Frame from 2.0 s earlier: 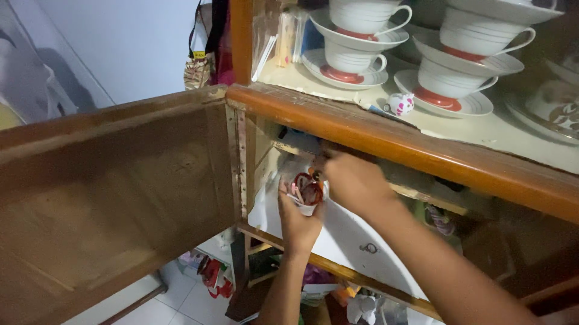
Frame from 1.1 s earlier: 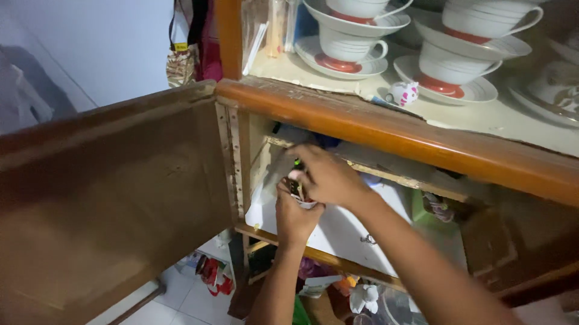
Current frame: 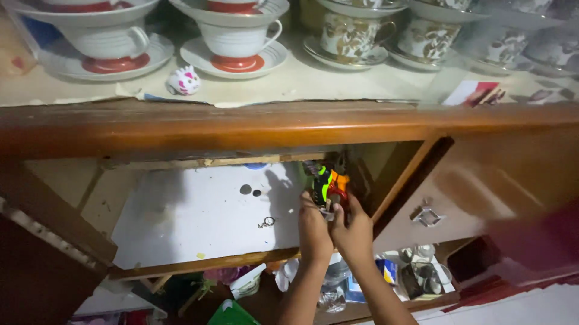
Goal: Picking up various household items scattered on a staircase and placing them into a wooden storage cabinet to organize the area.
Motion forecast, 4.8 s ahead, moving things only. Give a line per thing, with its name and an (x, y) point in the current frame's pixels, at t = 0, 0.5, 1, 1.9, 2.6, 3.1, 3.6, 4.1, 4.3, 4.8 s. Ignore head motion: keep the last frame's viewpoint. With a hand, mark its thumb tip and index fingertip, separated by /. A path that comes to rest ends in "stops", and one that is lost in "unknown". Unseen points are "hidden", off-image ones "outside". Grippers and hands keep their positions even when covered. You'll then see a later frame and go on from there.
clear plastic cup of tools: (329, 202) (330, 198) (329, 202) (321, 222) stops
left hand: (325, 200)/(323, 191) (332, 203)/(308, 187) (328, 209)/(312, 194) outside unknown
right hand: (337, 205)/(348, 191) (336, 218)/(340, 205) (335, 224)/(339, 210) (235, 281)/(161, 291) unknown

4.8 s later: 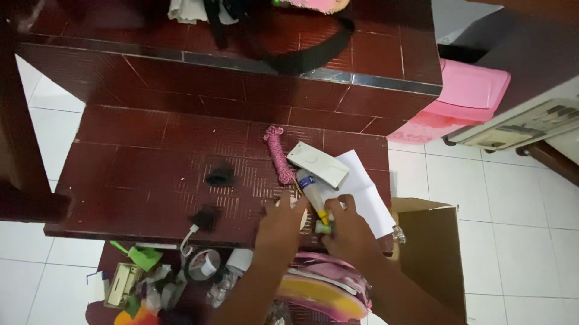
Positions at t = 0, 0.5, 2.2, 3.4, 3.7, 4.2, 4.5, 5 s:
small round yellow and pink tub with white lid: (299, 215) (281, 216) hidden hidden hidden hidden hidden hidden
green glue stick with white cap: (324, 227) (337, 224) hidden hidden hidden hidden hidden hidden
left hand: (293, 224)/(305, 196) (281, 237)/(280, 203) unknown
right hand: (326, 239)/(325, 205) (324, 219)/(336, 215) unknown

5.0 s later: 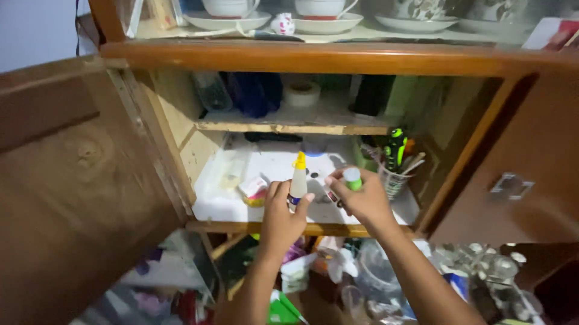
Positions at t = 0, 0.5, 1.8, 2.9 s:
glue bottle with yellow nozzle: (299, 181) (293, 172) (288, 83) (287, 84)
green glue stick with white cap: (353, 179) (350, 179) (316, 202) (329, 178)
small white and red trinket: (332, 196) (326, 190) hidden (309, 178)
left hand: (314, 201)/(301, 185) (303, 189)/(291, 174) (295, 98)/(283, 88) (310, 191)/(302, 161)
right hand: (328, 186)/(333, 186) (326, 183)/(338, 174) (316, 208)/(322, 177) (312, 183)/(319, 167)

